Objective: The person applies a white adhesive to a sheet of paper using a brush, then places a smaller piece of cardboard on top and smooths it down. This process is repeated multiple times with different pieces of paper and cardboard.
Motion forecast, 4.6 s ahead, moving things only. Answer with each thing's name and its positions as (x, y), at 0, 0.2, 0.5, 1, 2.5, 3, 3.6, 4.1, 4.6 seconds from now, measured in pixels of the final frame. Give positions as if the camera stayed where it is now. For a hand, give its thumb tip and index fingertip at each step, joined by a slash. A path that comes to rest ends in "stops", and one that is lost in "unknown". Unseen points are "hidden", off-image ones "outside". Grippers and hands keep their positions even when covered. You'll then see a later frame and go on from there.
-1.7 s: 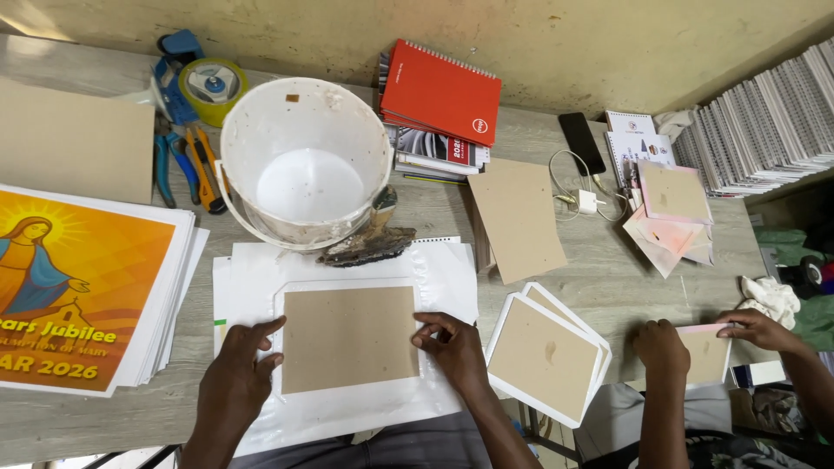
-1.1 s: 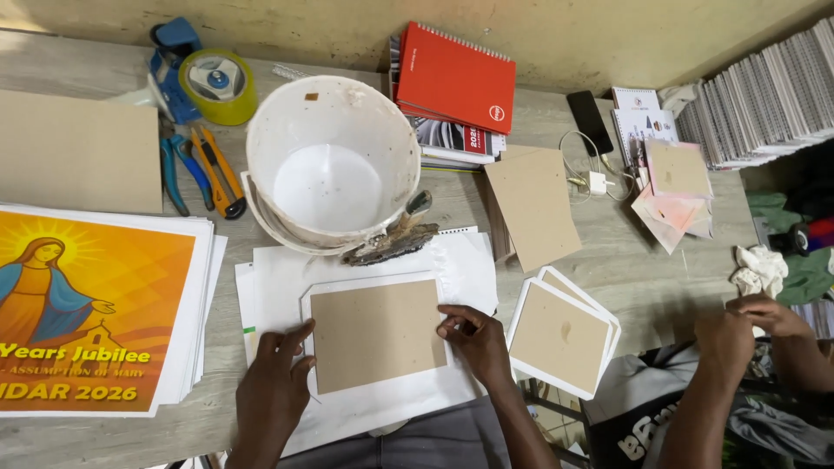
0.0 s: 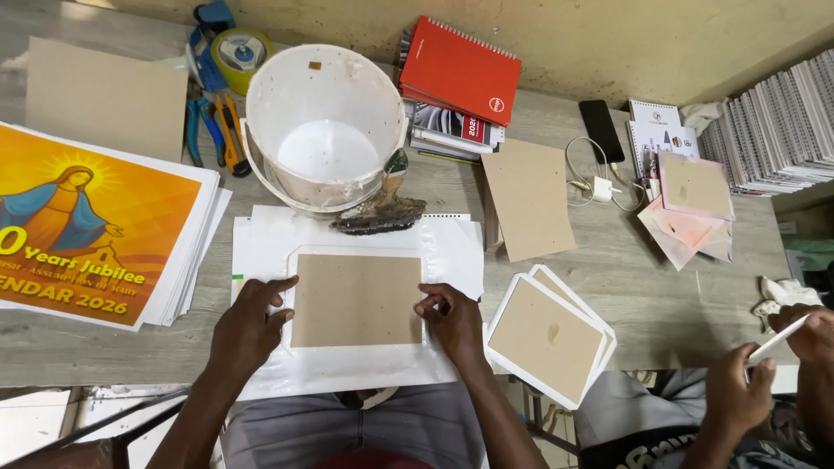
wide glue brush: (383, 207) (383, 207) (383, 207) (383, 207) (383, 207) (383, 207) (383, 207) (383, 212) (337, 144)
cardboard piece with paper backing: (357, 301) (359, 299) (359, 293) (359, 298) (356, 303) (664, 342) (593, 305) stops
left hand: (288, 312)/(292, 284) (287, 312)/(296, 286) (347, 314)/(359, 285) (347, 299)/(359, 286) unknown
right hand: (418, 309)/(419, 291) (422, 312)/(420, 296) (374, 328)/(380, 295) (361, 356)/(361, 336) (408, 347)/(395, 336) (706, 379)/(706, 381) (461, 249)/(467, 232) (382, 211)/(393, 195) (320, 134)/(348, 132)

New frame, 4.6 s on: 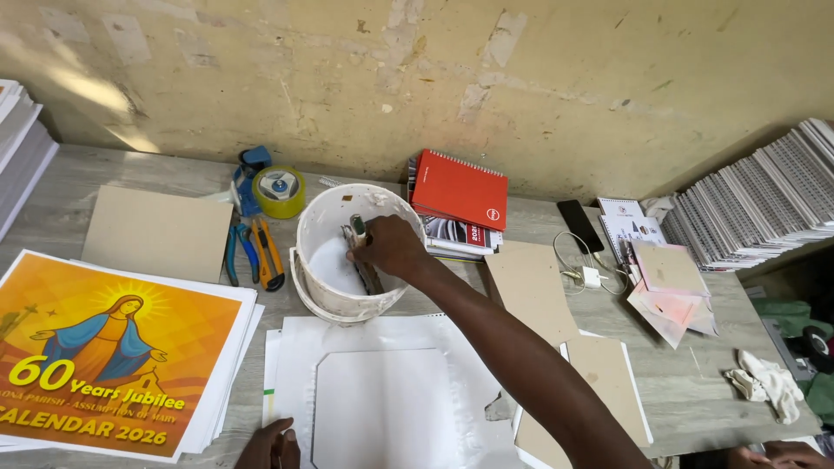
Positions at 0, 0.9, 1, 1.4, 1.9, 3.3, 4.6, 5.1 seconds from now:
wide glue brush: (362, 258) (463, 305) (474, 336) (375, 345) (414, 375) (360, 438) (475, 418) outside
left hand: (293, 434)/(293, 422) (303, 425)/(288, 404) (310, 434)/(287, 405) (317, 439)/(292, 410) (318, 434)/(292, 412) (270, 431)/(274, 410) (324, 400)/(298, 375) (321, 397)/(300, 376)
right hand: (352, 254)/(376, 250) (476, 293)/(486, 276) (473, 330)/(483, 313) (368, 357)/(369, 351) (414, 371)/(422, 360) (346, 448)/(331, 444) (469, 414)/(476, 410) outside

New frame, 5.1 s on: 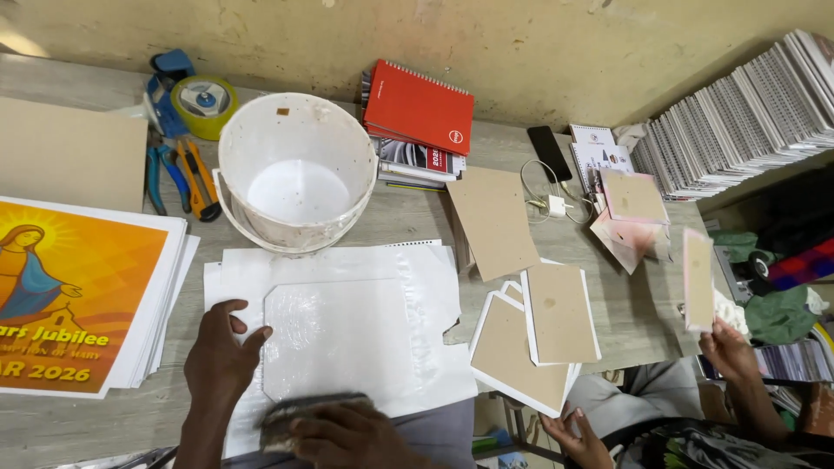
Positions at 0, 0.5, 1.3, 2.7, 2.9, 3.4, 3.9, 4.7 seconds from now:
wide glue brush: (315, 427) (359, 295) (367, 240) stops
brown cardboard piece: (494, 221) (494, 221) (491, 222) (338, 336) (335, 338) stops
left hand: (265, 327)/(243, 307) (257, 335)/(234, 314) (267, 355)/(236, 324) (264, 366)/(269, 323) stops
right hand: (579, 406)/(549, 403) (378, 318)/(370, 310) (497, 262)/(518, 271) (399, 346)/(401, 324) stops

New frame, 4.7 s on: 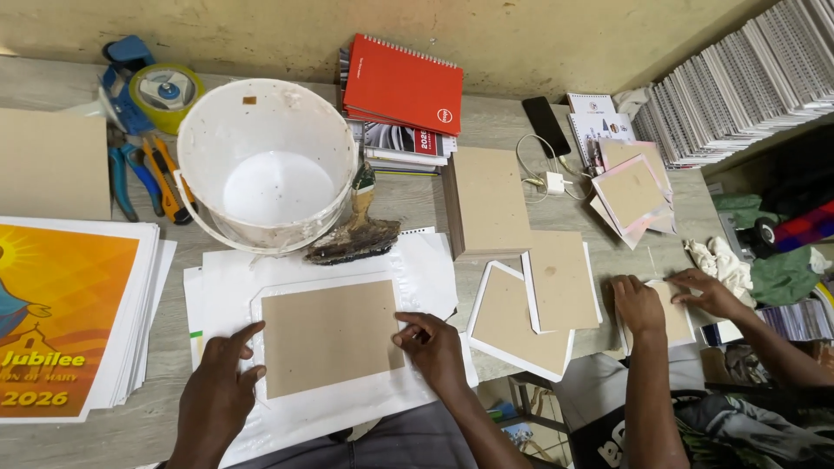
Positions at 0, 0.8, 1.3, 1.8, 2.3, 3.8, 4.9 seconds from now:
brown cardboard piece: (331, 336) (332, 334) (334, 336) (335, 335) (334, 331) (334, 338) (509, 306)
white paper sheet with pink printed side: (331, 336) (331, 336) (331, 336) (331, 336) (331, 336) (334, 338) (509, 306)
left hand: (258, 369)/(259, 327) (260, 369)/(262, 326) (257, 369)/(260, 328) (254, 370)/(263, 330) (300, 358)/(308, 324) (319, 395)/(321, 374) (327, 400)/(324, 378)
right hand: (393, 339)/(395, 318) (394, 339)/(397, 317) (396, 338)/(396, 318) (401, 336)/(397, 317) (352, 339)/(355, 320) (340, 385)/(333, 382) (557, 345)/(551, 346)

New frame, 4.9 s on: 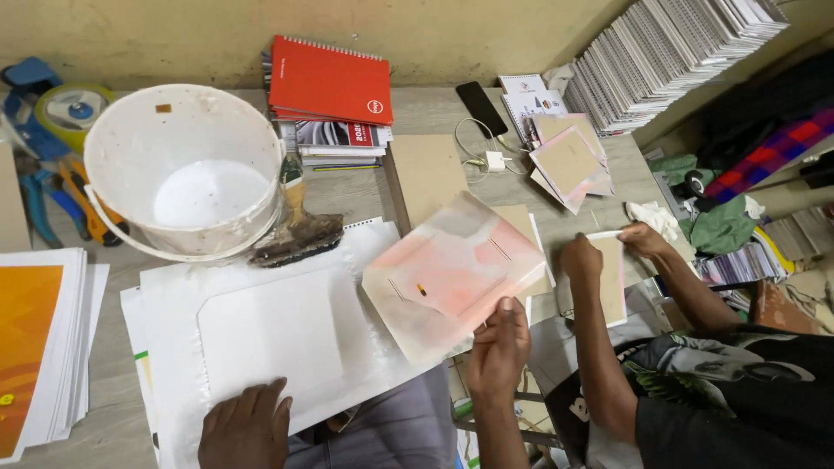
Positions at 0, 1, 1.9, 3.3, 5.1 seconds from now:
wide glue brush: (297, 229) (297, 229) (300, 257) (301, 188) (328, 388)
brown cardboard piece: (452, 276) (486, 309) (484, 289) stops
white paper sheet with pink printed side: (452, 276) (486, 309) (484, 289) stops
left hand: (288, 396)/(283, 375) (435, 357)/(404, 299) (188, 391)/(186, 380) (187, 400)/(177, 385) (215, 395)/(217, 388)
right hand: (500, 305)/(497, 308) (550, 303)/(557, 284) (302, 266)/(301, 250) (305, 165)/(309, 159) (327, 406)/(310, 393)

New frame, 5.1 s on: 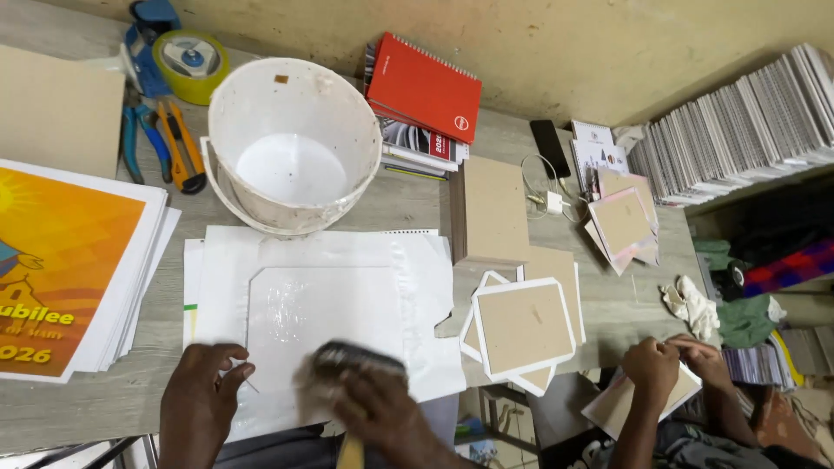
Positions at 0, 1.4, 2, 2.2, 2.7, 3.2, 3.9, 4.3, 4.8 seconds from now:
wide glue brush: (356, 388) (262, 248) (407, 301) (434, 343) (331, 424) (350, 231) stops
brown cardboard piece: (496, 210) (496, 210) (496, 210) (496, 210) (496, 210) (496, 210) (500, 214) (498, 227) (367, 337)
left hand: (244, 365)/(246, 359) (263, 358)/(230, 342) (261, 323)/(239, 320) (257, 321)/(240, 320) (250, 324)/(241, 324) (240, 324)/(236, 312) (236, 322)/(239, 315) (248, 330)/(241, 316) (262, 346)/(248, 306)
right hand: (352, 406)/(345, 390) (272, 263)/(262, 246) (409, 300)/(422, 289) (431, 341)/(440, 340) (324, 429)/(320, 425) (365, 229)/(392, 222) (483, 246)/(529, 227) (499, 277)/(502, 285) (428, 356)/(444, 331)

